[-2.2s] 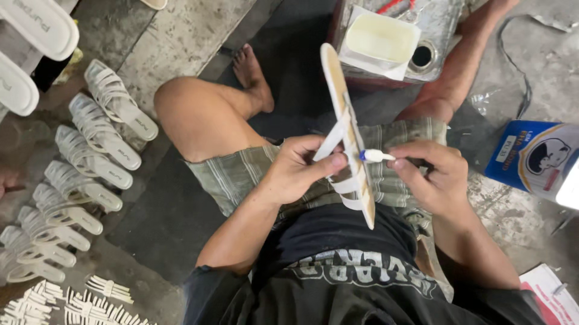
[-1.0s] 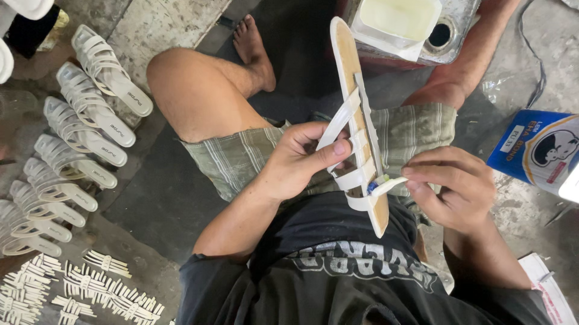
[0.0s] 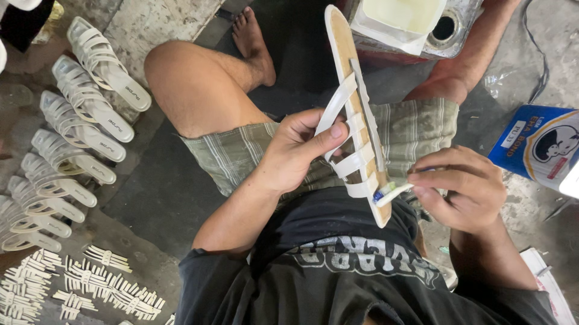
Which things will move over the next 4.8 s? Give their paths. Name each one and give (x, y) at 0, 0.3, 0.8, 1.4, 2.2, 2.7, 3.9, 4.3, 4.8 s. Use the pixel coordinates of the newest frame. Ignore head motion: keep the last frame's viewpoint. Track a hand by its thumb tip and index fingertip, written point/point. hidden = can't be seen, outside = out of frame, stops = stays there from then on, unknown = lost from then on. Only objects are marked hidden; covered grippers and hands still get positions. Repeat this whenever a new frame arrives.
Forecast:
white strappy sandal: (356, 117) (353, 97) (382, 136) (403, 100) outside outside outside stops
white and blue toothbrush: (405, 188) (483, 110) (463, 47) (478, 65) (498, 90) (464, 133) (454, 130) stops
left hand: (340, 131)/(350, 128) (332, 139)/(346, 118) (361, 164)/(376, 139) (343, 106)/(344, 54) outside outside outside outside outside
right hand: (416, 185)/(421, 177) (455, 129)/(438, 117) (438, 89)/(415, 77) (446, 41)/(435, 37) (478, 88)/(478, 101) (439, 132)/(441, 142) (429, 129)/(433, 138) (428, 129)/(433, 137) (424, 129)/(430, 138)

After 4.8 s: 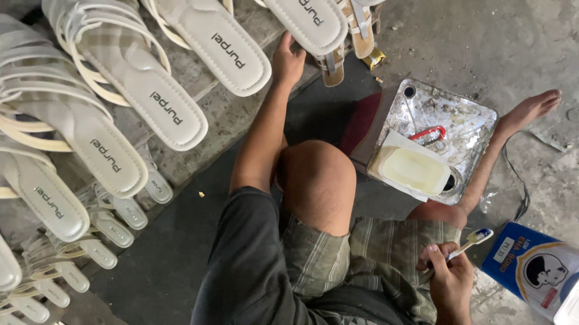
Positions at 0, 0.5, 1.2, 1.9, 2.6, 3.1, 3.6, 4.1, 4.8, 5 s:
white strappy sandal: (154, 179) (154, 179) (154, 179) (154, 179) (154, 179) (146, 172) (143, 197) outside outside outside
white and blue toothbrush: (458, 252) (451, 252) (447, 251) (445, 248) (448, 240) (438, 245) (442, 274) (434, 291) (466, 193) (460, 189)
left hand: (304, 45)/(292, 22) (325, 56)/(289, 26) (305, 36)/(300, 23) (295, 21)/(295, 13) (225, 128)/(191, 119) (182, 171)/(164, 152) (164, 167)/(152, 158) (372, 321)/(361, 267) (359, 281)/(352, 233) (361, 293)/(337, 241)
right hand: (433, 247)/(438, 256) (427, 246)/(430, 255) (425, 245)/(427, 254) (423, 242)/(426, 250) (434, 242)/(431, 237) (427, 252)/(421, 243) (426, 275)/(425, 269) (387, 285)/(406, 296) (473, 201)/(472, 191) (472, 198)/(469, 191)

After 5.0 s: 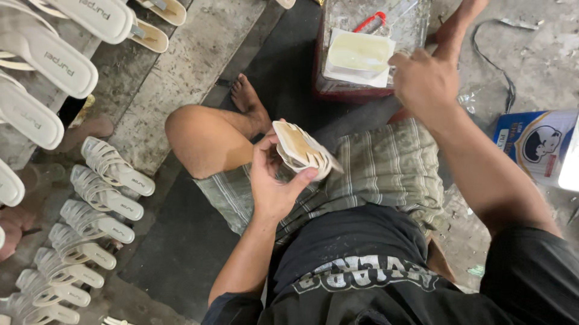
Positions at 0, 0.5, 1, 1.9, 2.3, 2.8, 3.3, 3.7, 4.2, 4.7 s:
white strappy sandal: (306, 152) (326, 126) (322, 125) (332, 135) (320, 139) (332, 160) (328, 184) (281, 179) (266, 190) (269, 185)
white and blue toothbrush: (391, 63) (373, 149) (375, 157) (379, 166) (378, 181) (390, 166) (390, 172) (390, 147) (393, 156) (394, 166)
left hand: (314, 171)/(281, 136) (342, 176)/(321, 151) (347, 179)/(332, 152) (356, 193)/(339, 152) (355, 188)/(332, 139) (361, 206)/(345, 144) (357, 205)/(352, 140) (326, 168)/(335, 124) (319, 161)/(332, 122) (320, 162)/(332, 124)
right hand: (405, 67)/(398, 61) (379, 154)/(376, 142) (381, 159)/(381, 152) (382, 166)/(382, 160) (382, 178)/(385, 172) (392, 164)/(395, 157) (397, 166)/(402, 159) (396, 147)/(403, 141) (401, 152)/(407, 147) (402, 158)/(408, 155)

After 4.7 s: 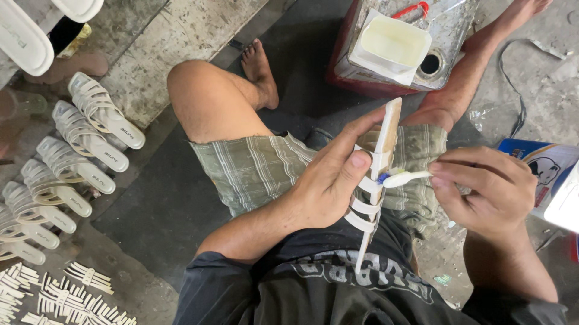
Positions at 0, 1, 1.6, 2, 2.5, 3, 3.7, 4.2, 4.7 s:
white strappy sandal: (376, 182) (341, 173) (343, 175) (356, 178) (365, 183) (370, 183) (367, 182) (368, 181) (361, 171)
white and blue toothbrush: (423, 174) (396, 173) (445, 69) (414, 138) (404, 158) (407, 160) (402, 170) (403, 179) (411, 188)
left hand: (363, 156)/(377, 115) (302, 114)/(356, 108) (322, 132)/(342, 119) (341, 142)/(345, 110) (354, 152)/(356, 115) (355, 152)/(355, 112) (350, 151)/(350, 111) (361, 193)/(348, 115) (354, 170)/(332, 103)
right hand: (434, 168)/(444, 166) (413, 176)/(412, 164) (441, 67)/(437, 64) (418, 139)/(417, 131) (410, 154)/(413, 149) (413, 159)/(417, 154) (407, 168)/(412, 163) (412, 176)/(418, 172) (419, 180)/(422, 176)

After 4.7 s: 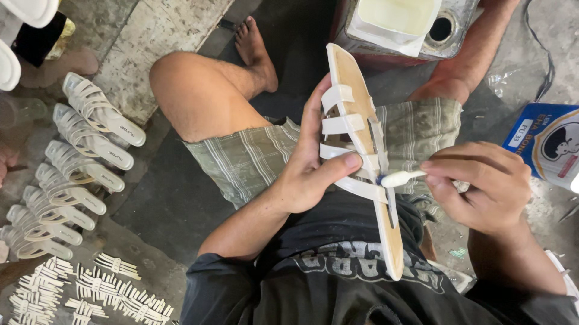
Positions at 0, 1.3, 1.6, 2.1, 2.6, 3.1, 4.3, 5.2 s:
white strappy sandal: (362, 159) (340, 133) (335, 109) (353, 89) (370, 123) (337, 114) (346, 106) (343, 100)
white and blue toothbrush: (420, 173) (402, 170) (428, 179) (415, 162) (414, 135) (437, 27) (405, 157) (411, 161)
left hand: (354, 159)/(328, 83) (327, 142)/(291, 67) (323, 131)/(284, 58) (345, 135)/(377, 92) (353, 160)/(374, 136) (332, 128)/(354, 122) (347, 149)/(367, 144) (351, 147)/(368, 138)
right hand: (429, 164)/(432, 160) (408, 170)/(414, 163) (400, 190)/(396, 162) (391, 172)/(394, 146) (423, 140)/(425, 128) (443, 28)/(436, 21) (412, 152)/(417, 147) (417, 155)/(419, 150)

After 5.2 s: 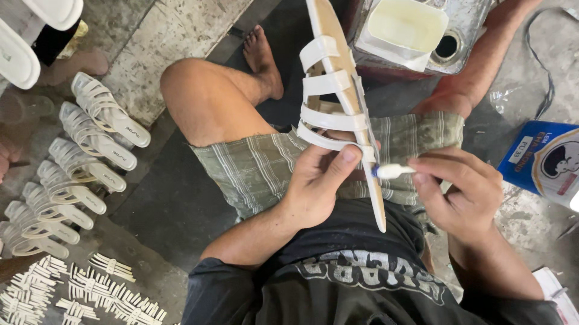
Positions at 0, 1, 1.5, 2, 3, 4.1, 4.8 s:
white strappy sandal: (346, 108) (351, 106) (396, 92) (367, 105) (358, 113) (386, 151) (377, 170)
white and blue toothbrush: (411, 170) (409, 189) (466, 176) (461, 62) (388, 159) (429, 119) (418, 142)
left hand: (352, 154)/(368, 146) (347, 132)/(365, 117) (381, 161)/(369, 140) (378, 145)/(358, 96) (360, 147)/(346, 145) (376, 186)/(382, 131) (370, 181)/(378, 118)
right hand: (416, 164)/(419, 159) (417, 187)/(418, 180) (434, 146)/(454, 146) (467, 77)/(471, 63) (395, 161)/(391, 152) (433, 127)/(438, 118) (424, 143)/(431, 142)

